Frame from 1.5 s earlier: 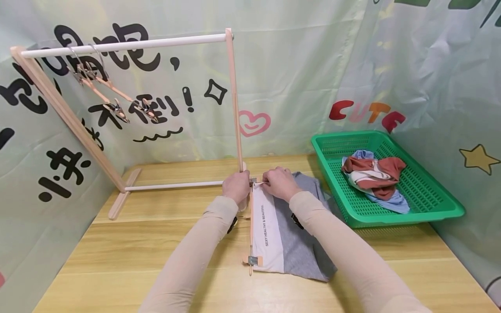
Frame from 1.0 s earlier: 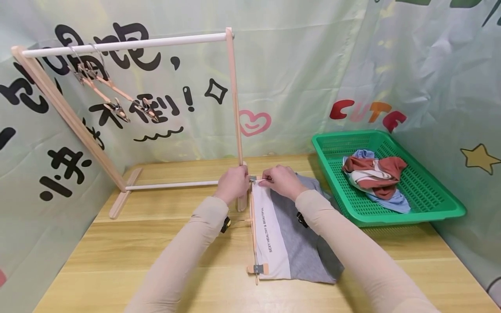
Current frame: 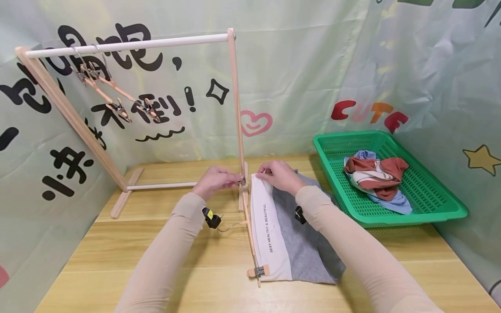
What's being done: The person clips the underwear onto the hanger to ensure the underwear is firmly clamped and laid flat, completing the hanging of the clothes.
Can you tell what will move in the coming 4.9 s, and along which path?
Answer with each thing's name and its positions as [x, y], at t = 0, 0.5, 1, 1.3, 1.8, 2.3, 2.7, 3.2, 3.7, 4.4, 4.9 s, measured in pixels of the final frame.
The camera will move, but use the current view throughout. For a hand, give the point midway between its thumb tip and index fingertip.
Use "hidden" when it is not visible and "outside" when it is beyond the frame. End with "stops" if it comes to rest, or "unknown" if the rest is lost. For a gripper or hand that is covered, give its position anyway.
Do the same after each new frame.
right hand: [261, 177] [262, 175] [262, 175] [263, 175] [262, 175] [262, 172] [262, 172] [260, 172] [260, 171] [261, 174] [259, 220]

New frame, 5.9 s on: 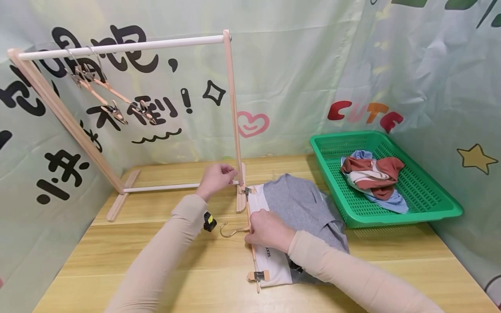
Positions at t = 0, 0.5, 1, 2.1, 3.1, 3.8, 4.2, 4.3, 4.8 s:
grey underwear with white waistband: [297, 222] [296, 222] [296, 217] [292, 241] [255, 218] [235, 182] [223, 164] [222, 157] [210, 133]
wooden clip hanger: [251, 230] [253, 229] [256, 224] [262, 211] [251, 181] [232, 140] [222, 113] [219, 103] [207, 78]
left hand: [240, 174] [193, 147] [122, 139] [84, 145] stops
right hand: [256, 242] [261, 239] [262, 234] [271, 221] [261, 189] [243, 148] [228, 120] [226, 114] [217, 86]

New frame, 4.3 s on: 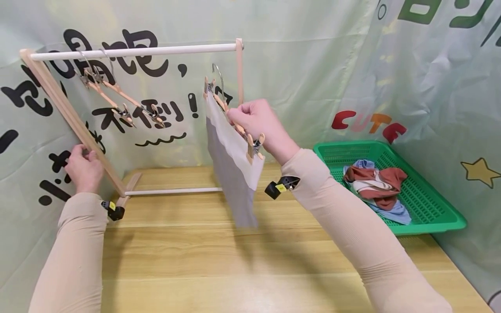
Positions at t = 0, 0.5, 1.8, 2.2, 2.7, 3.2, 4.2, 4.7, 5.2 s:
grey underwear with white waistband: [233, 163] [220, 139] [205, 140] [201, 140] [207, 140] [212, 140] stops
wooden clip hanger: [228, 110] [217, 85] [202, 87] [196, 89] [200, 88] stops
left hand: [91, 148] [92, 149] [92, 149] [92, 150] [94, 150] [107, 153] [195, 171] [230, 185] [260, 205]
right hand: [235, 120] [228, 93] [210, 97] [200, 99] [206, 96] [231, 110] [283, 148] [308, 155] [339, 160]

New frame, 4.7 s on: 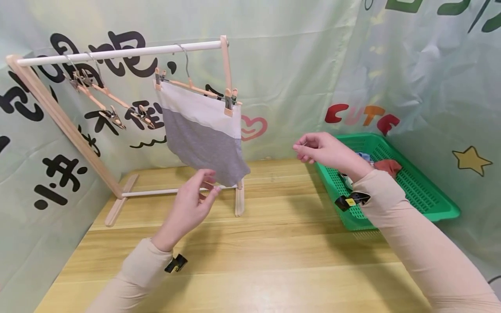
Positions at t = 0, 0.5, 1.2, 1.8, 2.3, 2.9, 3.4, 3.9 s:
rust-red underwear with white waistband: [387, 167] [387, 167] [387, 167] [359, 175] [365, 170] [372, 163] [365, 151] [341, 144]
left hand: [222, 182] [253, 201] [273, 217] [271, 221] [271, 223] [269, 223] [268, 220] [266, 211]
right hand: [299, 150] [331, 154] [368, 167] [371, 180] unknown

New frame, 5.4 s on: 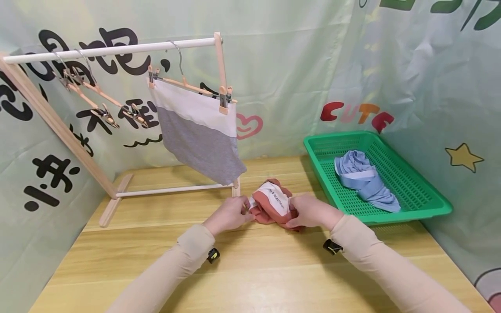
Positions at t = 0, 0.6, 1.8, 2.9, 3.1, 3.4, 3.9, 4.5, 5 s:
rust-red underwear with white waistband: [273, 203] [270, 206] [263, 216] [266, 215] [266, 213] [272, 205] [290, 176] [278, 207] [275, 209]
left hand: [256, 215] [245, 218] [234, 225] [231, 221] [229, 221] [231, 217] [255, 217] [243, 221] [254, 240]

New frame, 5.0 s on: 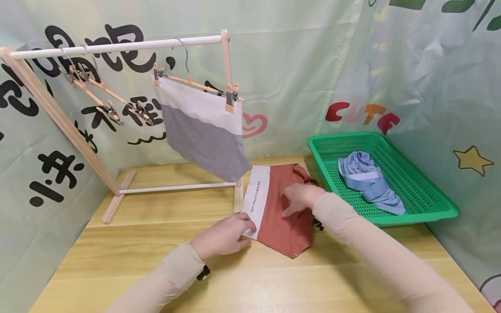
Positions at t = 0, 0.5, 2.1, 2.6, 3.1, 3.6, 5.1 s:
rust-red underwear with white waistband: [278, 209] [279, 210] [283, 213] [283, 213] [283, 214] [281, 212] [284, 217]
right hand: [289, 208] [291, 215] [310, 216] [324, 245] [333, 244] [302, 230] [327, 228]

